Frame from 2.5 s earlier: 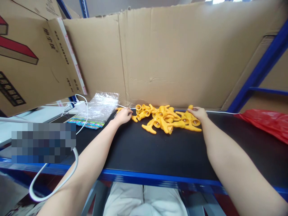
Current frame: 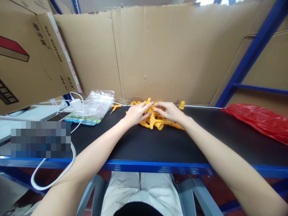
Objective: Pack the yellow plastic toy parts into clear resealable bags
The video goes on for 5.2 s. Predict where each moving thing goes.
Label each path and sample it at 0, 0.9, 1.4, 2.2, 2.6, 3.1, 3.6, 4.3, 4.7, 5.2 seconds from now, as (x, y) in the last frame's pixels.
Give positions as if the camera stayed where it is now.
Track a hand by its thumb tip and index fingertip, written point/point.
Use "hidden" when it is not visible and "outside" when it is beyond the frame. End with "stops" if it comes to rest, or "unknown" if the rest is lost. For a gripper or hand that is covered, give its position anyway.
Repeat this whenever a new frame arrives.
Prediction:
yellow T-handle corkscrew: (149, 106) (146, 106) (146, 106) (119, 98) (114, 103) (118, 104) (120, 107) stops
yellow bell-shaped plastic cap: (157, 108) (156, 108) (157, 108) (168, 102) (168, 102) (168, 102) (168, 103) (176, 101) (178, 101) (188, 107)
left hand: (151, 113)/(153, 102) (145, 110)/(145, 104) (145, 110)/(145, 104) (119, 100)/(118, 98) (113, 105)/(117, 102) (119, 109)/(121, 106) (120, 108)/(119, 107) (120, 111)/(123, 109) stops
right hand: (155, 110)/(153, 109) (156, 109)/(155, 107) (157, 110)/(156, 108) (167, 104)/(165, 100) (167, 105)/(165, 101) (167, 105)/(165, 101) (167, 105)/(165, 101) (173, 102)/(173, 100) (175, 102)/(175, 100) (187, 106)/(190, 103)

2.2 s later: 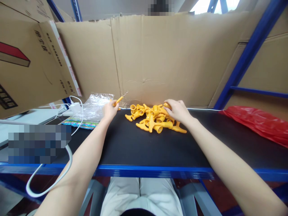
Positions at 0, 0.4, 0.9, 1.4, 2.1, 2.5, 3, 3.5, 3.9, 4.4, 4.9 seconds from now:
yellow T-handle corkscrew: (118, 101) (113, 106) (117, 107) (119, 110) (119, 110) (119, 111) (119, 111) stops
yellow bell-shaped plastic cap: (166, 105) (166, 105) (166, 105) (166, 105) (175, 104) (177, 104) (187, 109) (190, 110) (187, 109) (185, 107) (184, 107)
left hand: (118, 104)/(117, 102) (112, 109)/(116, 105) (118, 112)/(120, 109) (119, 112)/(118, 110) (119, 114)/(122, 112) (117, 116)/(121, 111) (118, 115)/(121, 112) (121, 112)/(122, 112) stops
right hand: (165, 107)/(163, 103) (166, 107)/(164, 104) (166, 108)/(163, 104) (166, 107)/(164, 104) (172, 105)/(172, 103) (173, 105)/(174, 102) (186, 109)/(189, 105) (191, 112)/(192, 109) (188, 109)/(189, 106) (185, 108)/(188, 102) (179, 109)/(184, 103)

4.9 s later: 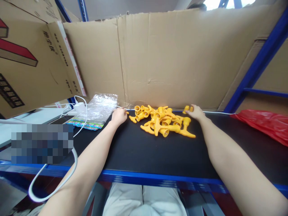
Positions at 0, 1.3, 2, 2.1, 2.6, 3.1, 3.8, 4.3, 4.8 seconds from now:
yellow T-handle corkscrew: (186, 132) (186, 132) (178, 107) (171, 106) (148, 106) (148, 107) stops
yellow bell-shaped plastic cap: (186, 121) (186, 121) (185, 99) (183, 98) (166, 110) (163, 110) stops
left hand: (125, 113)/(127, 113) (130, 110)/(134, 109) (153, 115)/(157, 113) (154, 115)/(155, 109) (145, 109)/(147, 104) (145, 110)/(149, 105) stops
right hand: (186, 111)/(191, 105) (183, 113)/(186, 113) (176, 100)/(178, 95) (175, 98)/(177, 93) (162, 110)/(161, 107) (162, 111)/(159, 108) stops

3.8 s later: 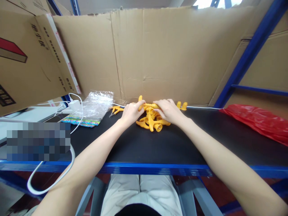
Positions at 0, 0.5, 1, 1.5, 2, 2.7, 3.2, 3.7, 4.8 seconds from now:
yellow T-handle corkscrew: (144, 104) (143, 104) (144, 105) (143, 105) (143, 105) (143, 106) (134, 101) (120, 101) (119, 104)
yellow bell-shaped plastic cap: (156, 106) (156, 106) (156, 106) (156, 105) (155, 106) (155, 106) (179, 96) (192, 109) (188, 106)
left hand: (142, 108)/(144, 103) (142, 108)/(144, 102) (141, 108)/(145, 103) (143, 108)/(145, 103) (142, 109)/(143, 103) (143, 110)/(145, 105) (133, 105)/(133, 101) (121, 106)/(122, 101) (119, 106)/(121, 103)
right hand: (155, 109)/(153, 104) (156, 107)/(154, 105) (155, 108)/(153, 104) (158, 106)/(155, 104) (155, 107)/(154, 105) (158, 107)/(155, 106) (177, 98)/(179, 95) (193, 113)/(194, 109) (185, 111)/(184, 109)

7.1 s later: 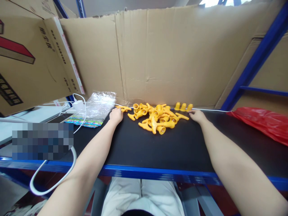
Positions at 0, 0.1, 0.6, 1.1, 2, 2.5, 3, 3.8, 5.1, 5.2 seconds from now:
yellow T-handle corkscrew: hidden hidden hidden (160, 109) (150, 101) (144, 106) (144, 106) (144, 108) stops
left hand: (122, 112)/(121, 112) (122, 112)/(121, 111) (124, 111)/(122, 108) (129, 108)/(131, 105) (144, 112)/(147, 100) (144, 111)/(145, 105) (143, 111)/(144, 105) (144, 112)/(145, 107) (143, 112)/(142, 101) (144, 113)/(142, 104)
right hand: (190, 114)/(188, 113) (191, 114)/(189, 113) (177, 110)/(180, 113) (163, 108)/(165, 112) (157, 110)/(152, 108) (154, 111)/(152, 109) (154, 111)/(152, 108) (157, 107)/(154, 108) stops

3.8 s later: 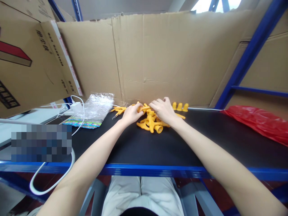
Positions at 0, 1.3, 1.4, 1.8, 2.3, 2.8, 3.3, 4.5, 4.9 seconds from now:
yellow T-handle corkscrew: (141, 108) (141, 108) (141, 108) (140, 109) (141, 109) (141, 110) (140, 110) (125, 108) (125, 108)
yellow bell-shaped plastic cap: (153, 108) (153, 108) (153, 108) (152, 110) (153, 108) (153, 108) (152, 108) (173, 104) (171, 103)
left hand: (142, 112)/(143, 107) (141, 112)/(140, 101) (141, 113)/(140, 105) (140, 113)/(138, 102) (142, 113)/(139, 103) (142, 114)/(139, 105) (140, 113)/(136, 105) (125, 111)/(126, 109) (125, 110)/(126, 109)
right hand: (154, 107)/(152, 108) (155, 108)/(151, 108) (156, 108)/(151, 108) (151, 113)/(149, 109) (156, 108)/(151, 107) (155, 109)/(152, 107) (154, 109)/(150, 107) (172, 104)/(173, 103) (169, 103)/(171, 103)

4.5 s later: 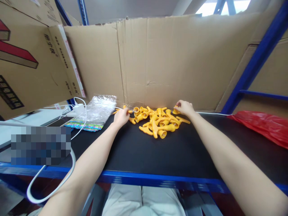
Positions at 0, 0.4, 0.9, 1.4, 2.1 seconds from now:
yellow bell-shaped plastic cap: (176, 107) (174, 107) (178, 107) (180, 106) (183, 106)

